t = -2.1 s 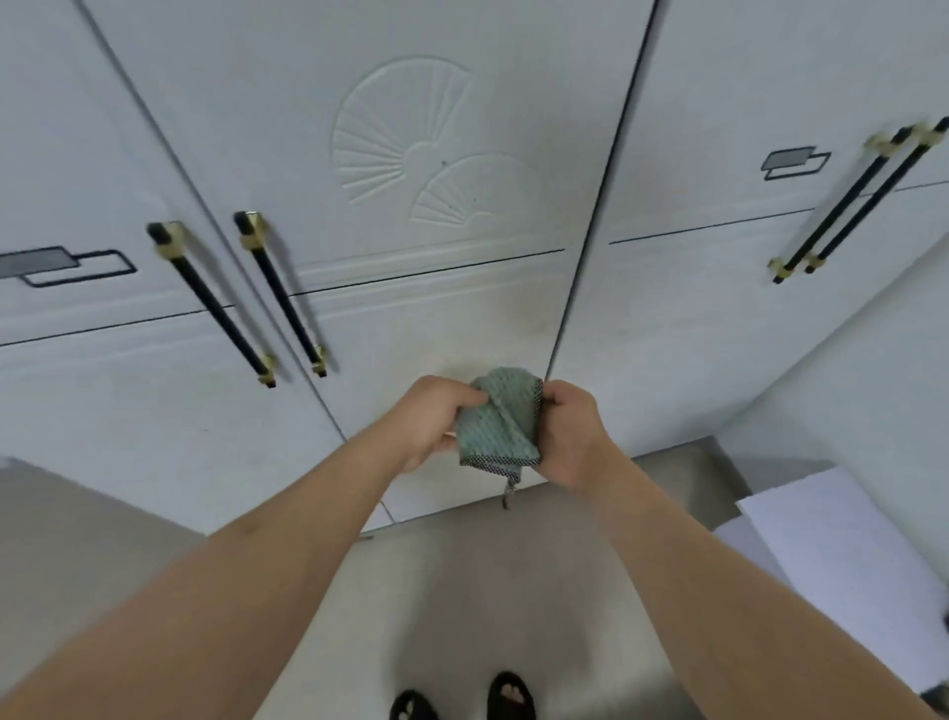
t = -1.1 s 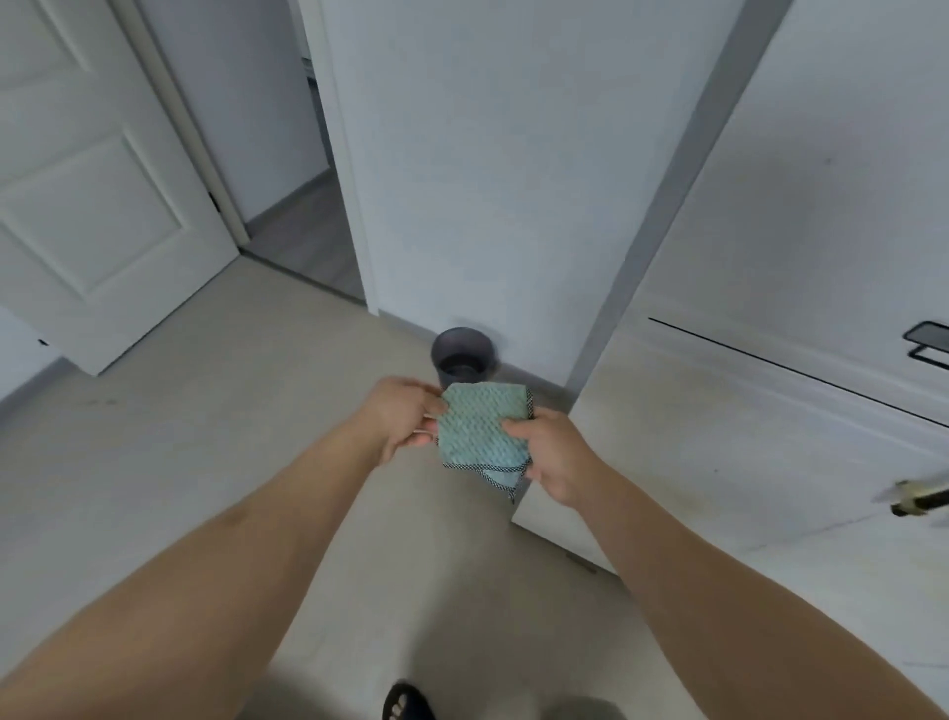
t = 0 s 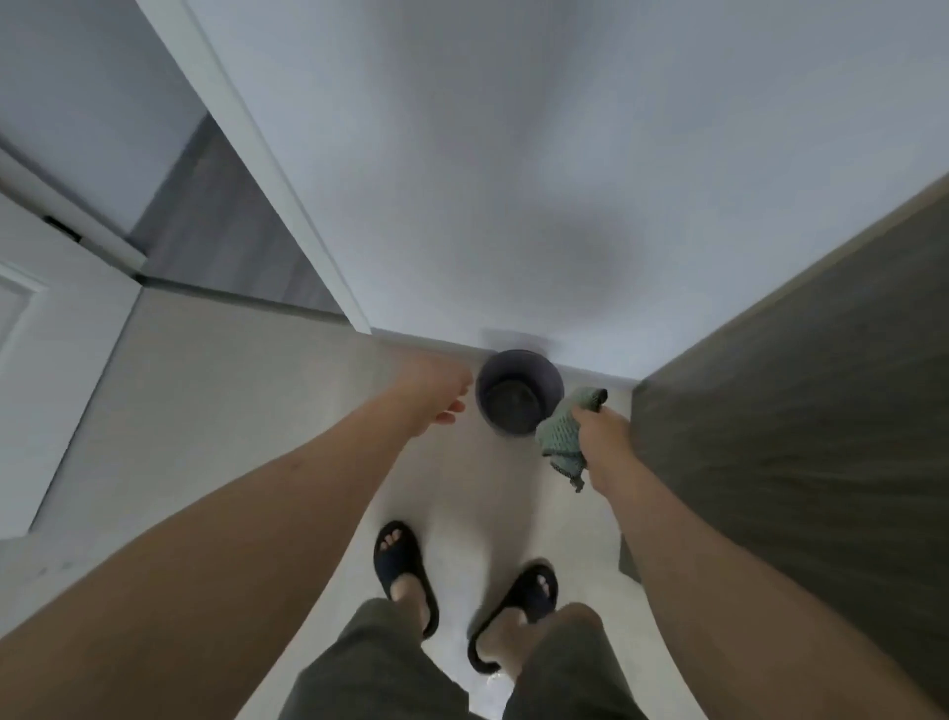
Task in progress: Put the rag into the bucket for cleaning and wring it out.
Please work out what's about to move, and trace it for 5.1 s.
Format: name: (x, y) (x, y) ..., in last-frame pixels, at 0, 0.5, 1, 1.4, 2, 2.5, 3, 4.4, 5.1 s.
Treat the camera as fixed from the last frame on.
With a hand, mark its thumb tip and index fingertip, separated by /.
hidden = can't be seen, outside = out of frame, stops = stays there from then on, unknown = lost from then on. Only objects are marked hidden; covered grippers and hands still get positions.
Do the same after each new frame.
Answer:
teal cleaning rag: (565, 430) (523, 386) (513, 389) (509, 395) (514, 400) (513, 410) (523, 378) (516, 404) (511, 399)
left hand: (467, 373)/(468, 381) (492, 365)/(492, 366) (505, 359)/(508, 360) (506, 371)/(517, 364) (510, 367)/(520, 373) (506, 372)/(514, 376) (529, 364)/(540, 377) (508, 380)/(517, 379) (509, 380)/(510, 381)
right hand: (574, 407)/(567, 412) (527, 388)/(523, 392) (507, 413)/(506, 402) (524, 384)/(517, 383) (519, 397)/(519, 385) (517, 392)/(518, 402) (526, 384)/(524, 371) (523, 399)/(521, 400) (524, 391)/(523, 386)

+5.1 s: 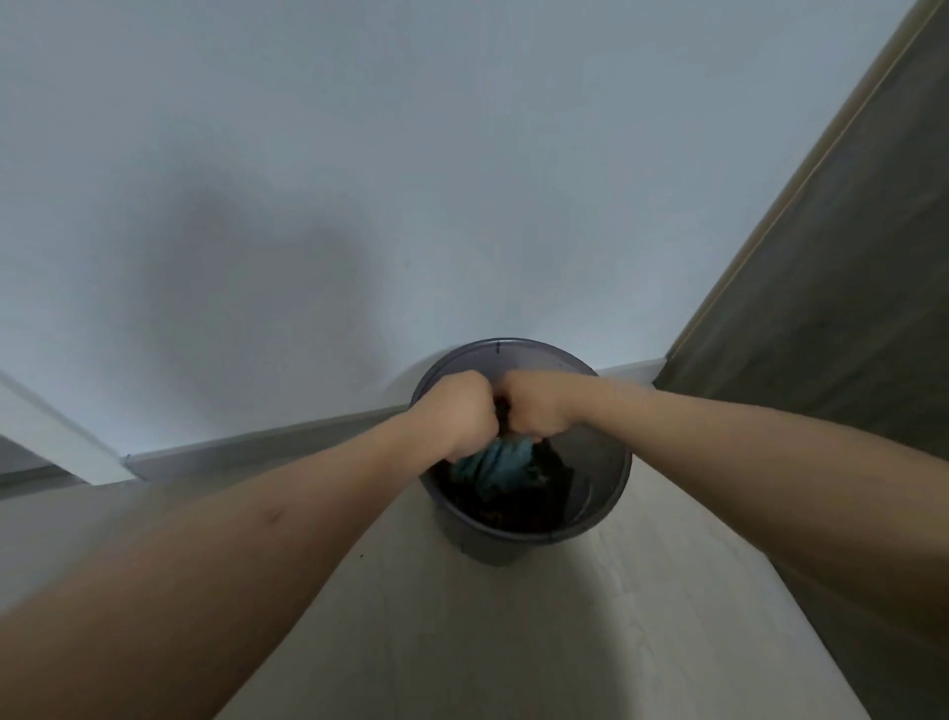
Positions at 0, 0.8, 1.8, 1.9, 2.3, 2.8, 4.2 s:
teal cleaning rag: (498, 463) (524, 387) (519, 404) (527, 400) (494, 430) (519, 411) (531, 423)
left hand: (479, 420)/(479, 424) (533, 465)/(527, 429) (540, 440)/(550, 420) (540, 441)/(555, 421) (537, 444)/(532, 434) (502, 430)/(499, 421) (526, 445)/(510, 442)
right hand: (519, 432)/(509, 425) (552, 351)/(535, 364) (549, 415)/(520, 366) (552, 424)/(528, 381) (539, 449)/(487, 367) (534, 439)/(526, 435) (534, 422)/(541, 417)

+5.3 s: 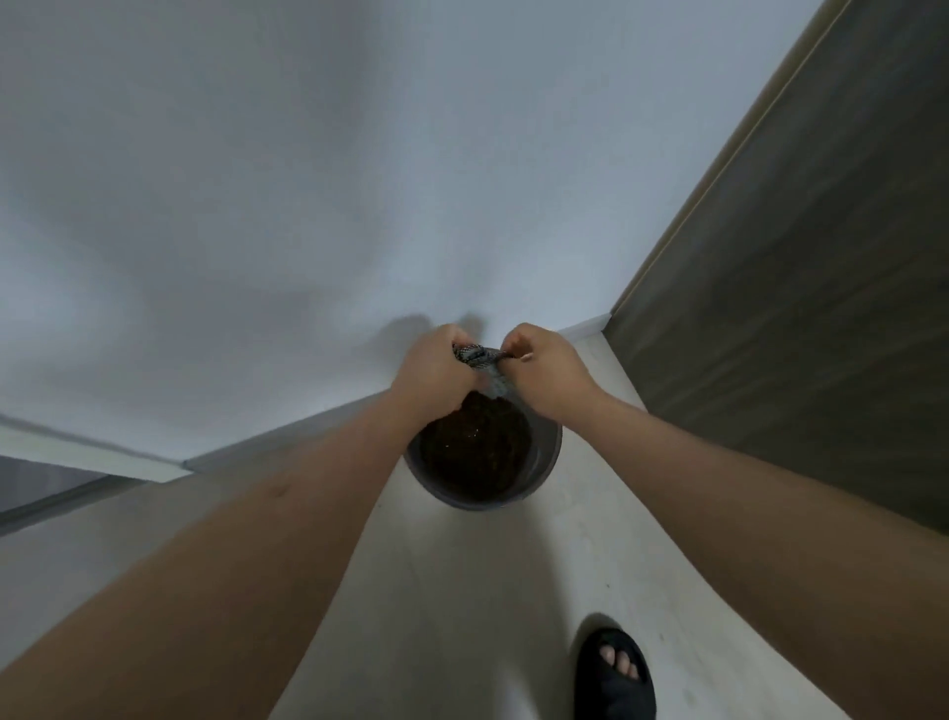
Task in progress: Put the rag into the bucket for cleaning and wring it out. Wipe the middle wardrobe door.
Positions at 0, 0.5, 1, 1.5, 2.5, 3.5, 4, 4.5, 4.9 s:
teal cleaning rag: (485, 368) (557, 183) hidden hidden hidden hidden hidden hidden hidden
left hand: (478, 381)/(470, 353) (453, 78)/(463, 136) unknown
right hand: (505, 364)/(504, 361) (603, 48)/(627, 79) unknown

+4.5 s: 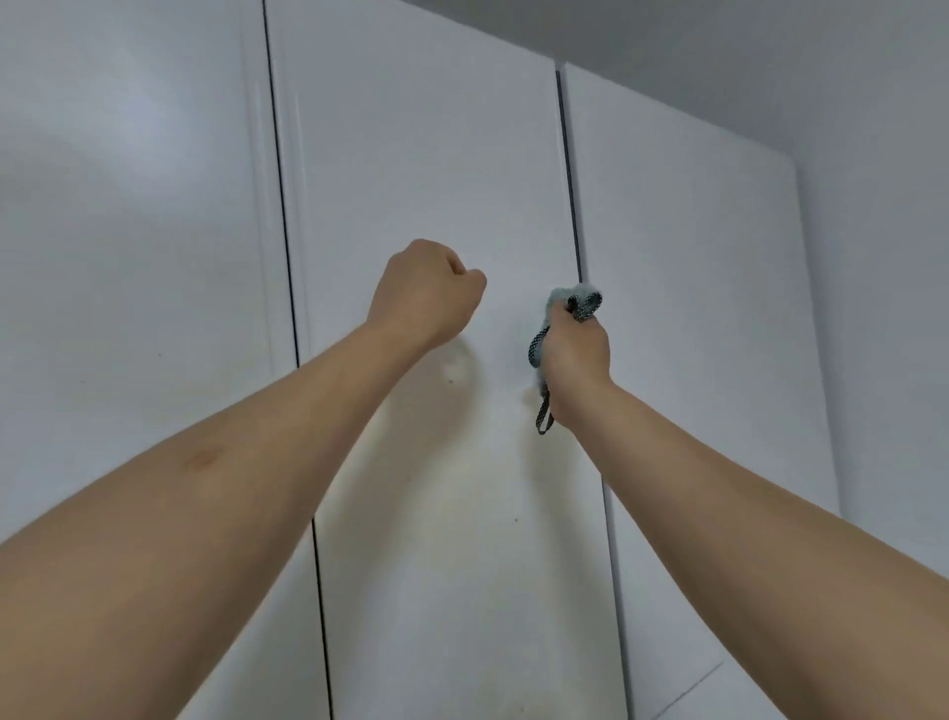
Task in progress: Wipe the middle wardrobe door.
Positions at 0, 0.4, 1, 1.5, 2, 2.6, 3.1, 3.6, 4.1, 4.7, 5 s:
teal cleaning rag: (562, 324) (506, 217) (470, 157) (365, 99) (552, 112) (340, 32) (541, 108) (400, 182) (522, 239) (371, 285) (371, 355)
left hand: (461, 283)/(452, 305) (335, 204)/(333, 172) (341, 204)/(349, 196) (318, 122)/(317, 86) (377, 128)/(380, 89) (298, 43)/outside (403, 165)/(401, 94) (345, 144)/(362, 129) (320, 243)/(329, 232) (279, 267)/(296, 253) (302, 292)/(318, 265)
right hand: (558, 301)/(548, 325) (470, 220)/(489, 191) (438, 184)/(443, 134) (341, 155)/(310, 92) (517, 118)/(536, 100) (311, 90)/(275, 32) (508, 123)/(520, 86) (361, 225)/(346, 173) (501, 274)/(497, 229) (331, 324)/(329, 262) (355, 412)/(324, 358)

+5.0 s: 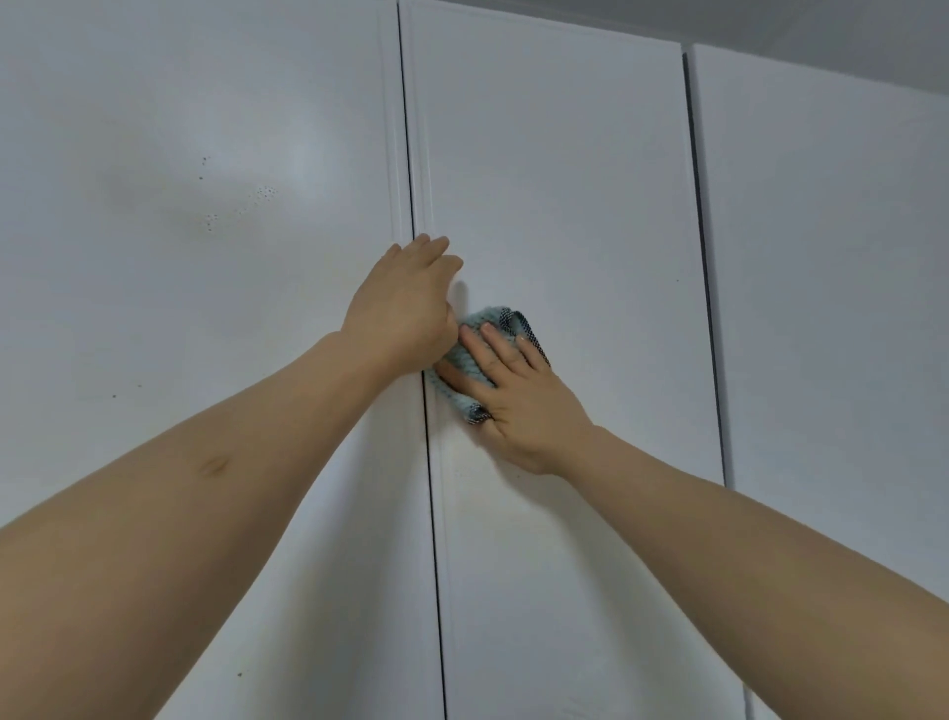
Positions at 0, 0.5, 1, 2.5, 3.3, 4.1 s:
teal cleaning rag: (488, 359) (669, 267) (525, 367) (509, 321) (686, 368) (664, 392)
left hand: (432, 302)/(444, 276) (446, 319)/(458, 321) (462, 323)/(472, 280) (462, 309)/(469, 274) (464, 366)/(484, 354) (483, 385)/(495, 373)
right hand: (473, 412)/(446, 361) (640, 299)/(654, 251) (522, 421)/(486, 381) (467, 365)/(464, 309) (659, 401)/(667, 361) (644, 437)/(642, 386)

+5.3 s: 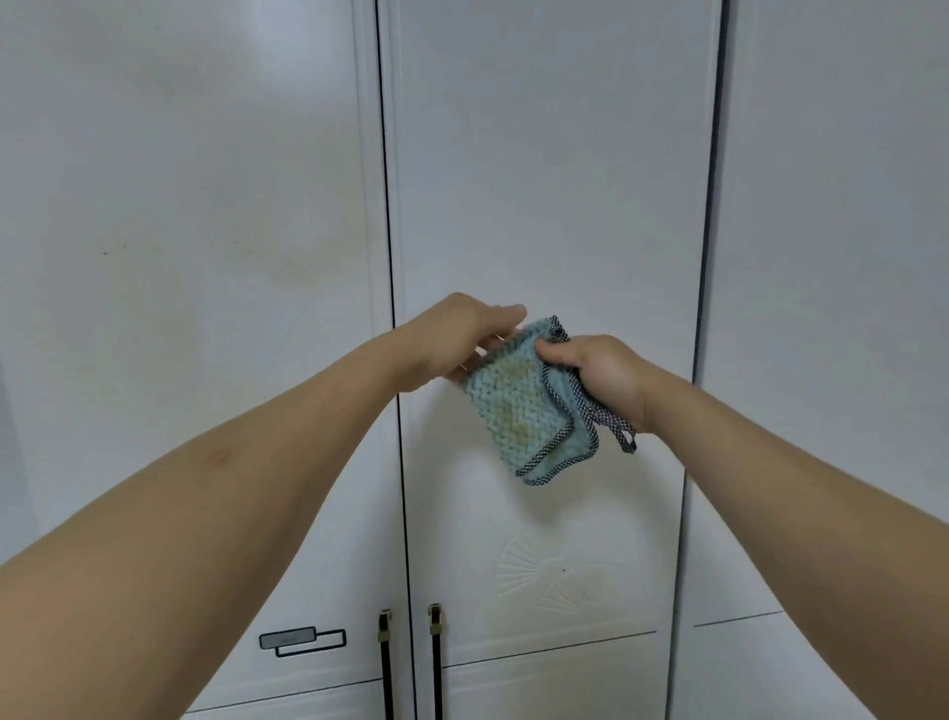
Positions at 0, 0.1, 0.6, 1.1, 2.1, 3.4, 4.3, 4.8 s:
teal cleaning rag: (535, 401) (555, 400) (648, 357) (658, 259) (431, 354) (661, 204) (592, 198) (437, 482)
left hand: (520, 320)/(520, 350) (547, 361)/(541, 380) (635, 326)/(637, 336) (501, 268)/(505, 239) (423, 286)/(449, 245) (544, 284)/(573, 228) (411, 308)/(423, 253) (383, 347)/(401, 309)
right hand: (532, 346)/(528, 374) (554, 350)/(544, 379) (644, 368)/(648, 350) (676, 297)/(681, 257) (457, 389)/(448, 341) (659, 203)/(677, 202) (615, 230)/(622, 172) (471, 502)/(437, 475)

